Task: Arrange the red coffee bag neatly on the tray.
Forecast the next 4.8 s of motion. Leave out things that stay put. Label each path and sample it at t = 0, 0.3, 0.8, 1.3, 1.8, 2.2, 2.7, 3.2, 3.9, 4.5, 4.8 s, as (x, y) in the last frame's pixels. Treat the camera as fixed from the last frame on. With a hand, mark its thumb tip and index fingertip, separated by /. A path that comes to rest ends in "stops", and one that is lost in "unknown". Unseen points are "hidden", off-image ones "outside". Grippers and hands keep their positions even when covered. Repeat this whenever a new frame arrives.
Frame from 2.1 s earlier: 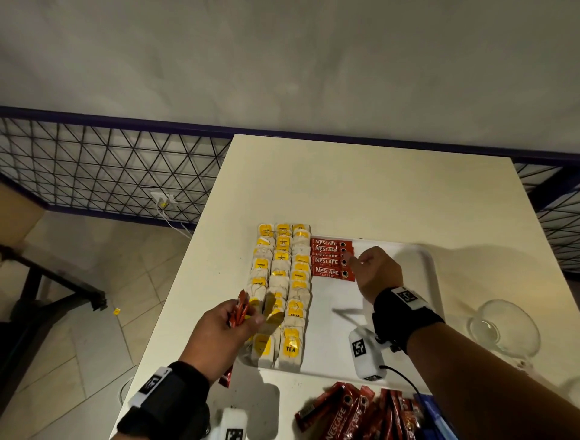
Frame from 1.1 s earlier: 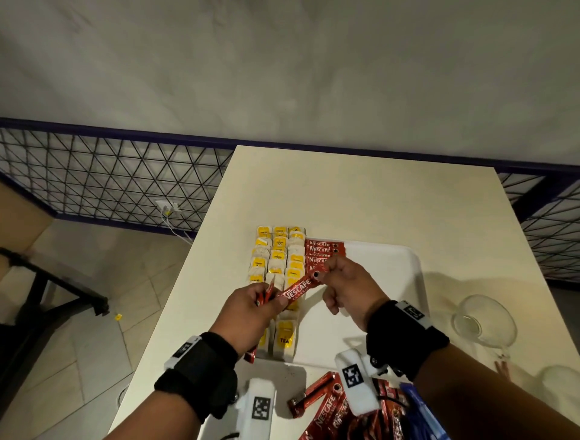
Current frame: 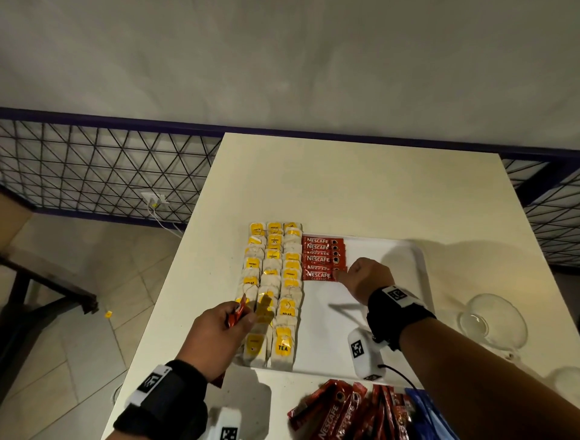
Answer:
red Nescafe sachet: hidden hidden hidden hidden hidden hidden hidden hidden (281, 301) (291, 290) (331, 282)
left hand: (250, 314)/(252, 321) (250, 315)/(251, 323) (251, 317)/(252, 325) (250, 316)/(250, 324) (249, 314)/(251, 324) (250, 315)/(251, 324) (249, 315)/(250, 326) (252, 314)/(250, 328) (291, 312)/(279, 301) (267, 290)/(270, 306) (241, 282)/(237, 286)
right hand: (336, 271)/(349, 277) (334, 272)/(342, 267) (336, 268)/(345, 264) (333, 267)/(345, 263) (331, 269)/(344, 261) (331, 269)/(345, 263) (331, 266)/(346, 259) (330, 266)/(346, 263) (292, 291)/(292, 294) (312, 288)/(310, 287) (352, 284)/(347, 281)

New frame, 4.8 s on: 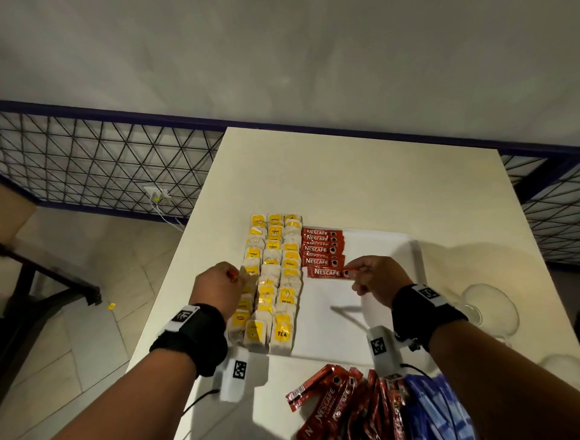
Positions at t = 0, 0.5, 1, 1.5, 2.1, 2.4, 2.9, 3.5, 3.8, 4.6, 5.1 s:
red Nescafe sachet: hidden hidden hidden (225, 318) (288, 258) (290, 263) (301, 277) (328, 275) (325, 277) stops
left hand: (242, 271)/(238, 274) (236, 275)/(236, 280) (238, 275)/(235, 280) (237, 252)/(229, 279) (270, 249)/(273, 258) (273, 257)/(276, 266) (304, 273)/(296, 264) (254, 259)/(255, 260) (226, 278)/(223, 287) (232, 277)/(227, 290) (249, 286)/(243, 291)
right hand: (350, 274)/(345, 271) (339, 270)/(343, 269) (334, 268)/(343, 265) (334, 255)/(350, 255) (302, 258)/(302, 260) (308, 259)/(310, 266) (302, 276)/(302, 267) (343, 279)/(342, 276) (338, 281)/(344, 276) (332, 276)/(344, 275) (333, 274)/(349, 278)

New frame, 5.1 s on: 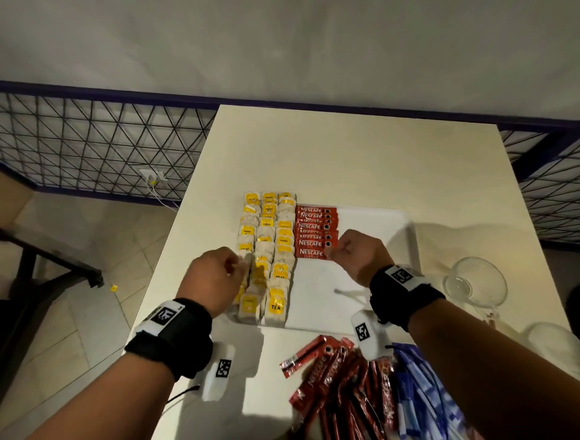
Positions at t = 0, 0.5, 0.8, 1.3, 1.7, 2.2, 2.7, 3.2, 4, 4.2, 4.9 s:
thick bunch of red coffee sachets: hidden (327, 365) (320, 352) (297, 351) (270, 348) (268, 385) (250, 377) (276, 404) (306, 371) (302, 365) (282, 324)
left hand: (242, 260)/(236, 265) (350, 393)/(308, 347) (328, 361)/(307, 340) (293, 354)/(290, 347) (278, 352)/(281, 343) (281, 398)/(284, 387) (264, 360)/(272, 348) (303, 427)/(282, 418) (308, 378)/(296, 374) (311, 377)/(300, 385) (304, 332)/(312, 324)
right hand: (326, 248)/(341, 252) (382, 407)/(389, 396) (374, 423)/(384, 407) (351, 417)/(376, 405) (310, 385)/(308, 357) (271, 366)/(263, 339) outside/(261, 344) (345, 432)/(372, 437) (337, 375)/(350, 386) (345, 365)/(346, 366) (309, 294)/(311, 286)

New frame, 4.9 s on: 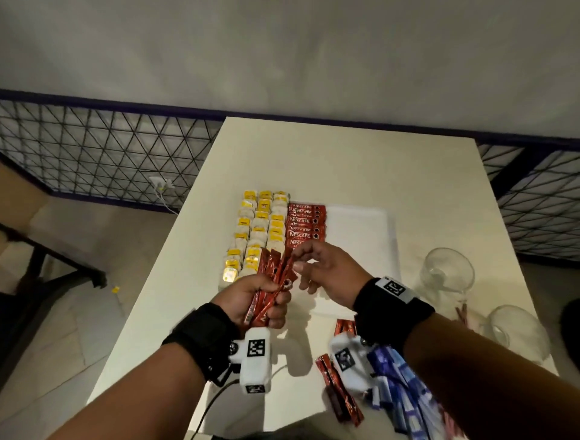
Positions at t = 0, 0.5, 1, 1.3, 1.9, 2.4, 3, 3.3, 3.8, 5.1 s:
thick bunch of red coffee sachets: (266, 285) (214, 254) (252, 254) (228, 245) (222, 247) (221, 248) (221, 248) (223, 248) (255, 267) (223, 257)
red Nescafe sachet: (282, 277) (282, 248) (288, 267) (308, 247) (304, 250) (305, 250) (304, 244) (305, 246) hidden (304, 243)
red Nescafe sachet: hidden hidden hidden hidden hidden hidden hidden hidden (266, 258) (304, 253)
left hand: (284, 290)/(293, 289) (245, 251)/(238, 254) (264, 263)/(257, 266) (240, 253)/(232, 258) (236, 253)/(229, 258) (236, 255)/(229, 259) (236, 255)/(229, 259) (238, 256)/(230, 260) (273, 266)/(272, 271) (238, 259)/(240, 264)
right hand: (293, 266)/(295, 259) (308, 235)/(306, 237) (311, 264)/(310, 267) (332, 253)/(328, 255) (325, 247)/(324, 252) (318, 247)/(324, 247) (319, 242)/(321, 249) (318, 240)/(327, 241) (277, 235)/(273, 233) (318, 248)/(320, 250)

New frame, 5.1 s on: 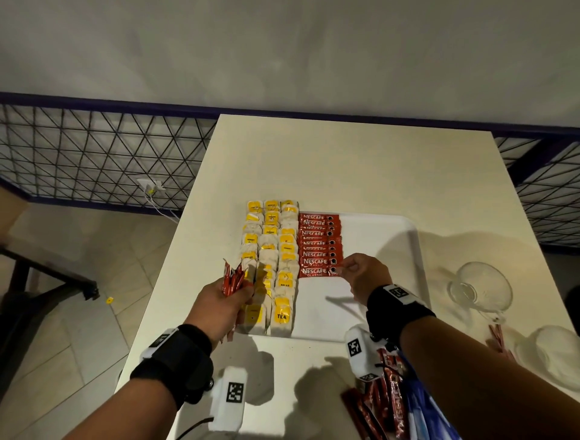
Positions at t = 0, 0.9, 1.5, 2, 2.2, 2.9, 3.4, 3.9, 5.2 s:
thick bunch of red coffee sachets: (232, 287) (234, 290) (261, 299) (259, 294) (261, 292) (221, 289) (219, 290) (221, 292) (249, 292)
red Nescafe sachet: hidden hidden hidden (293, 282) (296, 289) (320, 280) (320, 275) (320, 273) hidden
left hand: (250, 287)/(252, 293) (250, 290)/(250, 300) (284, 296)/(287, 293) (284, 288)/(288, 286) (285, 290)/(284, 293) (241, 289)/(236, 299) (238, 292)/(235, 300) (241, 293)/(235, 305) (272, 288)/(272, 293)
right hand: (336, 266)/(338, 268) (336, 264)/(342, 266) (296, 277)/(293, 270) (315, 273)/(322, 276) (314, 273)/(313, 277) (337, 280)/(339, 278) (334, 273)/(342, 272) (335, 273)/(344, 272) (316, 267)/(320, 271)

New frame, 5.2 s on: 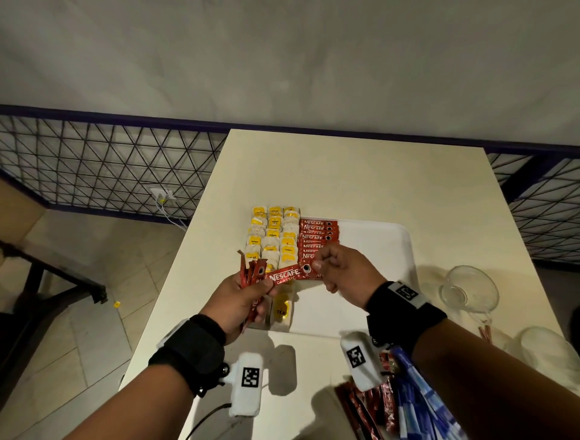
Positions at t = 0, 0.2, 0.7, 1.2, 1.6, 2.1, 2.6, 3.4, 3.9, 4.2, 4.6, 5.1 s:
thick bunch of red coffee sachets: (251, 284) (254, 282) (227, 278) (219, 285) (220, 285) (223, 286) (225, 286) (261, 293) (227, 282) (220, 290) stops
red Nescafe sachet: (290, 273) (294, 272) (326, 282) (316, 286) stops
red Nescafe sachet: hidden hidden hidden hidden hidden hidden hidden (290, 286) (326, 292) (316, 295) (315, 292) (315, 287)
left hand: (272, 281)/(272, 286) (276, 278)/(274, 284) (243, 274)/(245, 282) (235, 282)/(237, 288) (235, 282)/(238, 289) (238, 284)/(240, 290) (240, 284)/(240, 292) (289, 292)/(286, 289) (251, 280)/(245, 290) (237, 292)/(233, 299) (239, 296)/(232, 305) (242, 295)/(234, 304)
right hand: (313, 263)/(316, 267) (318, 267)/(319, 269) (349, 278)/(345, 282) (337, 278)/(335, 281) (343, 277)/(341, 283) (337, 276)/(338, 280) (335, 274)/(338, 277) (307, 275)/(310, 278) (343, 291)/(345, 294) (332, 295)/(335, 295) (331, 290)/(336, 292) (330, 284)/(335, 287)

